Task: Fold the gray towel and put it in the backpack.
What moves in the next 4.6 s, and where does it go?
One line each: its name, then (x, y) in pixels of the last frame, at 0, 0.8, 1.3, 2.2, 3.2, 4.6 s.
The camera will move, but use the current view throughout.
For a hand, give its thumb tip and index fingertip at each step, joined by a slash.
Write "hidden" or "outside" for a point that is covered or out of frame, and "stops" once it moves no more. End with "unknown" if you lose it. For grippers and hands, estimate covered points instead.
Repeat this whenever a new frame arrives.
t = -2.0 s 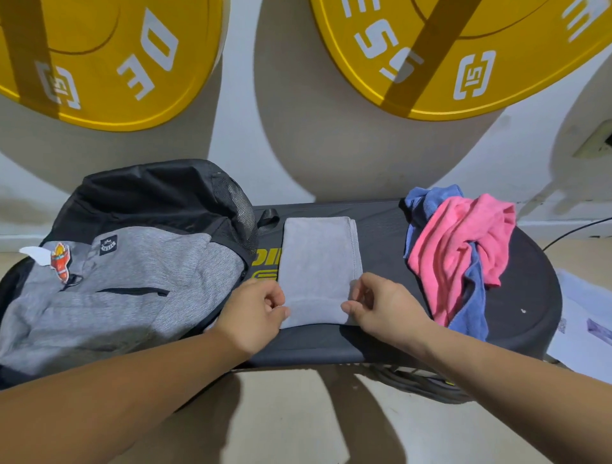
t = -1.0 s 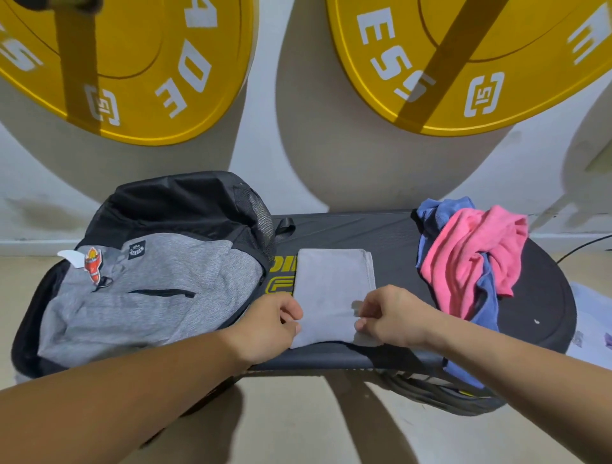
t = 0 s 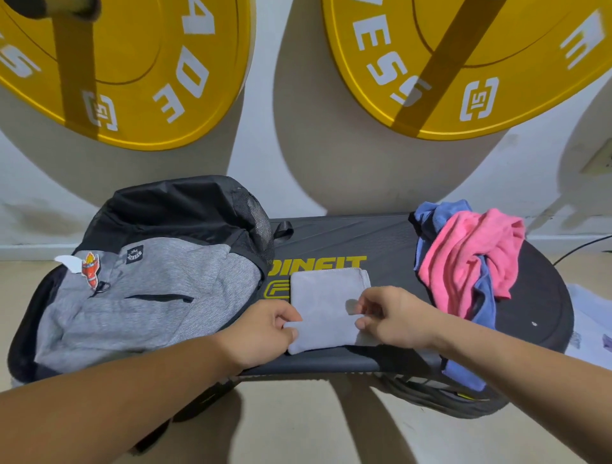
gray towel: (330, 309) (327, 306) (332, 312) (326, 314) (308, 327) (80, 334)
gray and black backpack: (151, 277) (151, 277) (151, 277) (151, 277) (151, 277) (144, 309)
left hand: (295, 331)/(300, 326) (302, 325)/(313, 307) (306, 352)/(305, 342) (301, 315)/(292, 321) (283, 341)/(283, 320) (73, 352)/(36, 373)
right hand: (359, 317)/(362, 315) (354, 324)/(353, 302) (347, 299)/(358, 296) (346, 305)/(344, 302) (332, 346)/(329, 309) (179, 261)/(182, 259)

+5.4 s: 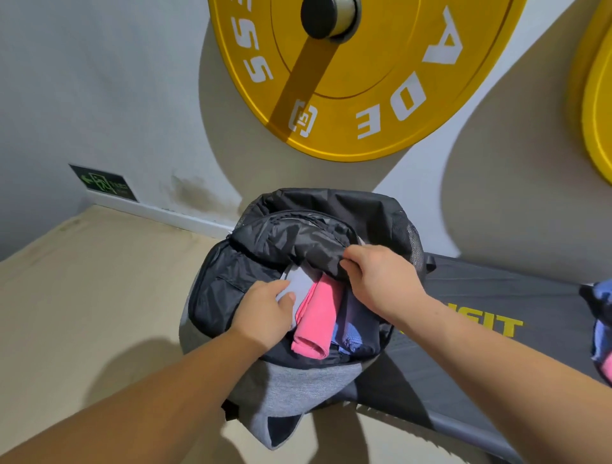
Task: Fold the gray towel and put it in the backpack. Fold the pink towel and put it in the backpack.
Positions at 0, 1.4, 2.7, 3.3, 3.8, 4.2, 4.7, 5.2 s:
gray towel: (296, 287) (291, 298) stops
pink towel: (607, 366) outside (499, 377) (427, 270) (405, 297) (381, 323) (412, 259) (449, 285)
blue towel: (601, 320) (601, 320) (601, 320) outside outside outside stops
gray and black backpack: (301, 306) (268, 274) stops
left hand: (289, 293)/(285, 279) (598, 404)/(608, 413) outside/(585, 390) (471, 233)/(472, 223) (536, 231)/(515, 249) (518, 310)/(491, 237) (468, 215)/(496, 198) (507, 249)/(525, 279)
right hand: (345, 259)/(352, 264) outside (604, 375)/(583, 354) outside (540, 360)/(550, 344) (478, 309)/(481, 323) (471, 324)/(471, 314) outside

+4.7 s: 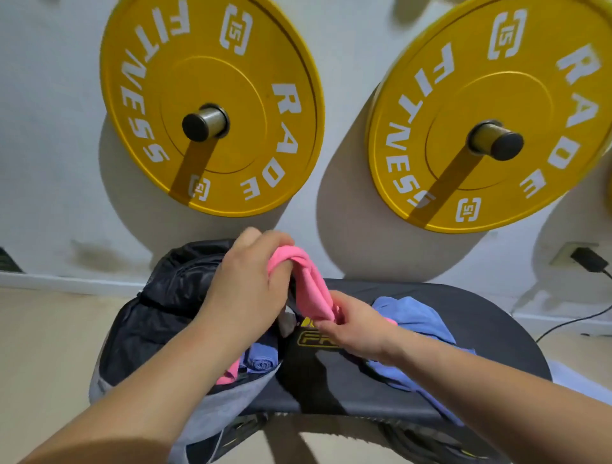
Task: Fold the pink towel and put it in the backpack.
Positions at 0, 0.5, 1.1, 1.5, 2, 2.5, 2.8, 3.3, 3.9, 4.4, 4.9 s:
pink towel: (306, 285) (338, 306) (348, 385) (324, 355) (372, 376) (382, 383) (345, 342) (366, 370) (373, 380) (366, 370) (368, 379)
left hand: (282, 258)/(294, 247) (297, 274)/(301, 288) (336, 301)/(347, 313) (282, 276)/(259, 301) (343, 332)/(361, 344) (357, 322)/(367, 325) (292, 270)/(301, 270) (352, 326)/(353, 301) (370, 303)/(363, 324) (360, 299)/(351, 310) (364, 317)/(380, 321)
right hand: (317, 322)/(318, 316) (400, 311)/(408, 298) (353, 344)/(353, 348) (390, 326)/(414, 343) (383, 309)/(386, 331) (369, 319)/(373, 326) (394, 322)/(410, 332) (366, 321)/(386, 321) (370, 299)/(368, 321) (366, 303)/(370, 314) (370, 312)/(361, 319)

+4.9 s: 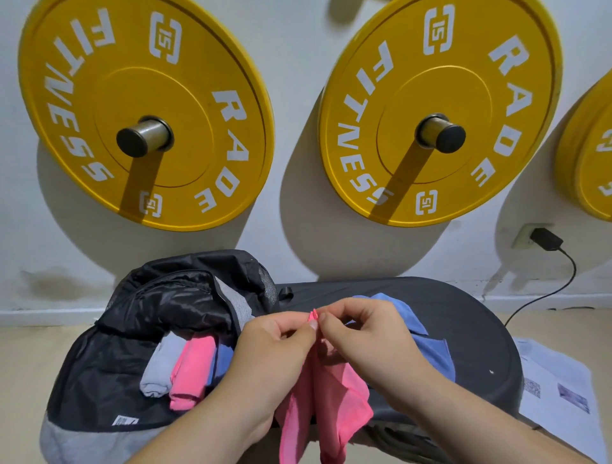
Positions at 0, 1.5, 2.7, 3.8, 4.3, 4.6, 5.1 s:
pink towel: (323, 392) (313, 359) (330, 360) (303, 349) (335, 267) (336, 265) (342, 375)
blue towel: (423, 340) (423, 340) (447, 343) (458, 345) stops
left hand: (318, 326)/(333, 329) (267, 302)/(274, 305) (314, 306)/(320, 307) (259, 286)/(265, 287) (270, 216)/(274, 219) (272, 265)/(276, 266) (278, 408)/(274, 411)
right hand: (323, 321)/(313, 330) (403, 332)/(396, 329) (404, 338)/(393, 321) (366, 324)/(379, 319) (411, 225)/(418, 225) (413, 262)/(423, 257) (427, 418)/(420, 404)

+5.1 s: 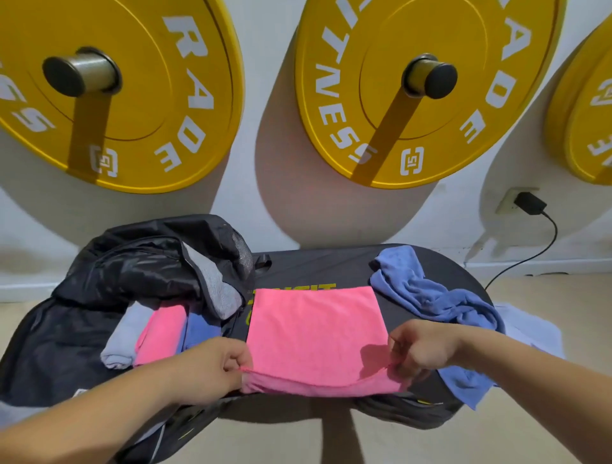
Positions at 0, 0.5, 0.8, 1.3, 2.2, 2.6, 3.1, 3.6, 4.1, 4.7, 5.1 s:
pink towel: (318, 340) (321, 331) (321, 336) (321, 338) (319, 316) (304, 308) (300, 299) (298, 315) (297, 313) (295, 316) (294, 311)
left hand: (250, 375)/(245, 378) (251, 299)/(256, 301) (259, 312)/(268, 305) (273, 321)/(274, 312) (286, 304)/(285, 296) (290, 363)/(278, 354) (273, 337)/(276, 335) (269, 350)/(266, 355) (277, 385)/(273, 380) (258, 349)/(260, 347) (261, 377)/(268, 367)
right hand: (405, 379)/(398, 366) (384, 298)/(391, 305) (375, 302)/(380, 310) (357, 309)/(361, 303) (350, 328)/(366, 343) (312, 333)/(335, 335) (310, 363)/(312, 344) (322, 348)/(326, 357) (313, 362)/(320, 358) (323, 341)/(331, 345) (306, 342)/(317, 340)

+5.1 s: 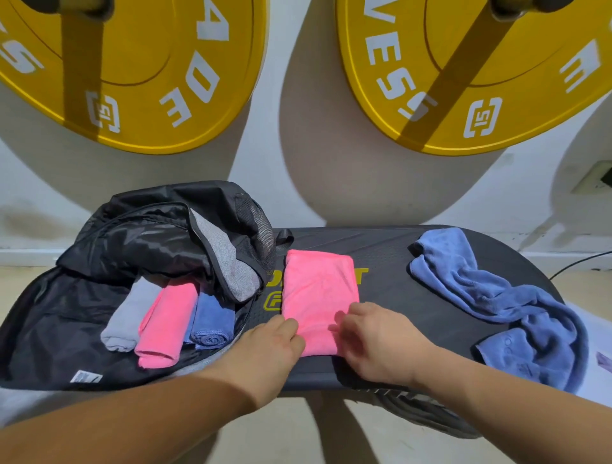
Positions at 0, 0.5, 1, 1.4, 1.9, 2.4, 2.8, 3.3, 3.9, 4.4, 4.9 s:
pink towel: (319, 300) (319, 314) (318, 309) (321, 319) (319, 312) (322, 329) (330, 321) (325, 329) (264, 346) (49, 349) (98, 305)
gray and black backpack: (142, 289) (142, 289) (142, 289) (142, 289) (142, 289) (142, 289) (142, 289) (142, 289) (142, 289) (142, 289) (147, 312)
left hand: (279, 373)/(287, 363) (279, 338)/(285, 335) (281, 355)/(290, 348) (285, 341)/(296, 333) (280, 357)/(294, 340) (293, 330)/(296, 323) (313, 331)/(309, 318) (308, 336)/(303, 323) (240, 373)/(232, 333) (44, 386)/(5, 374) (102, 320)/(93, 320)
right hand: (334, 338)/(346, 336) (350, 341)/(354, 347) (332, 347)/(340, 335) (341, 334)/(349, 333) (331, 313)/(347, 316) (345, 324)/(351, 320) (342, 299)/(345, 301) (332, 329)/(338, 313) (283, 365)/(289, 328) (101, 322)/(113, 297) (194, 285)/(190, 262)

